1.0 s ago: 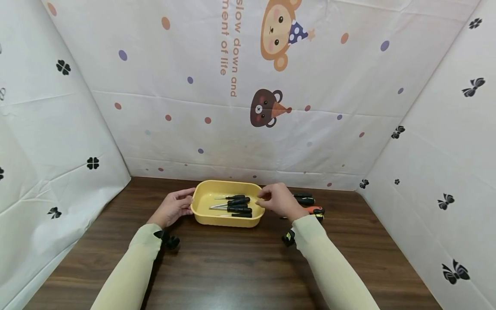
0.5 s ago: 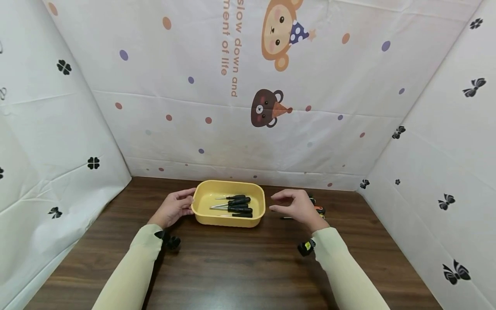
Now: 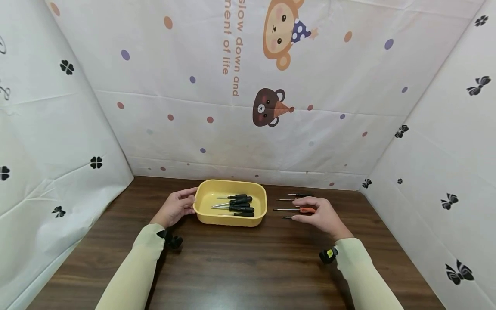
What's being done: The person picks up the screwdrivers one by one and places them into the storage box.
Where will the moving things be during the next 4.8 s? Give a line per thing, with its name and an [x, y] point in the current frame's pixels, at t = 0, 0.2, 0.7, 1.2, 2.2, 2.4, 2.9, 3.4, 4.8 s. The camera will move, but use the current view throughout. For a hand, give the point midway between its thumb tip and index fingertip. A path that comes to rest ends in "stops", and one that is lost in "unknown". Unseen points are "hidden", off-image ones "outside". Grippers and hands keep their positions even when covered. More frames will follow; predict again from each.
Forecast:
large black-handled screwdriver: [291, 218] [291, 218] [307, 217] [307, 217] [306, 216] [306, 216] [306, 216] [304, 216] [279, 202]
right hand: [296, 212] [302, 212] [311, 214] [313, 218] [315, 221] [315, 221] [316, 222] [314, 221] [289, 207]

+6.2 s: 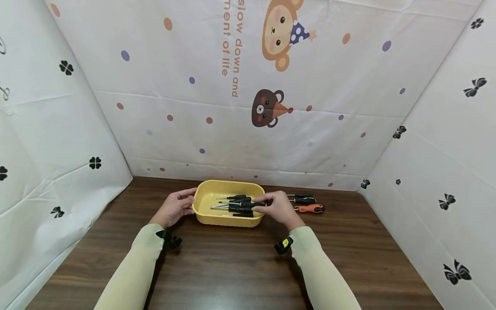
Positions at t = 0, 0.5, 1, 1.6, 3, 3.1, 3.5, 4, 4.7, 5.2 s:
large black-handled screwdriver: [244, 204] [237, 207] [235, 210] stops
right hand: [254, 207] [245, 210] [241, 212] [241, 215] [245, 208] [246, 206] [256, 202] [277, 207] [306, 208] [311, 208]

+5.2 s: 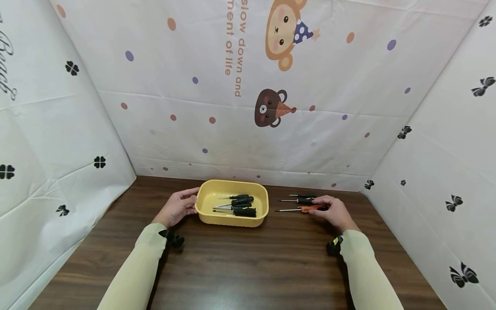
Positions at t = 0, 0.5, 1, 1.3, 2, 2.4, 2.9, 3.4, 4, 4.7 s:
orange-handled screwdriver: [304, 209] [304, 209] [303, 210] [303, 210] [305, 209] [305, 205] [297, 198] [280, 196] [261, 196] [244, 196]
right hand: [314, 208] [315, 211] [316, 212] [317, 212] [319, 213] [320, 210] [313, 201] [295, 198] [274, 198] [257, 199]

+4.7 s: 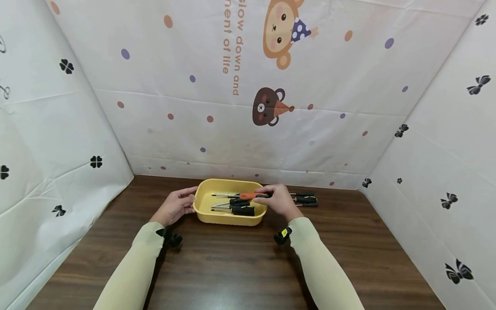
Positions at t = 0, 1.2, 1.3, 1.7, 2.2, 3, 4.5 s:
orange-handled screwdriver: [243, 195] [234, 201] stops
right hand: [255, 198] [243, 204] [243, 205] [243, 207] [243, 205] [253, 192] [305, 203]

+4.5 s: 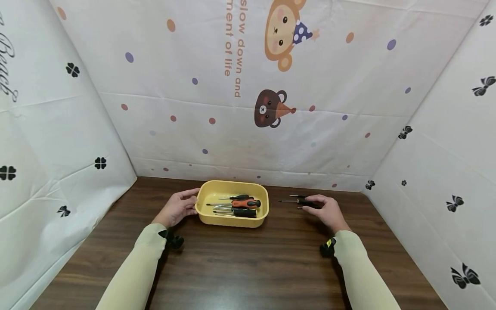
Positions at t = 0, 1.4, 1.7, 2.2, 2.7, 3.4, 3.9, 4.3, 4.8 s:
small dark-handled screwdriver: [308, 206] [309, 206] [309, 209] [310, 209] [309, 211] [309, 211] [309, 210] [309, 211] [298, 210]
right hand: [307, 205] [313, 210] [312, 210] [315, 213] [317, 216] [317, 216] [317, 216] [316, 216] [305, 214]

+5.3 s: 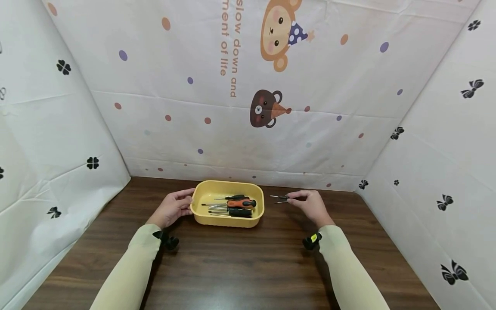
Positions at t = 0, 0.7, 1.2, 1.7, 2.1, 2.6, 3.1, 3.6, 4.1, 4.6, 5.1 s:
small dark-handled screwdriver: [282, 197] [256, 189] [244, 191] [240, 195] stops
right hand: [289, 200] [262, 192] [250, 193] [245, 195] [244, 197] [244, 196] [245, 196] [246, 193] [253, 190] [273, 193] [294, 197]

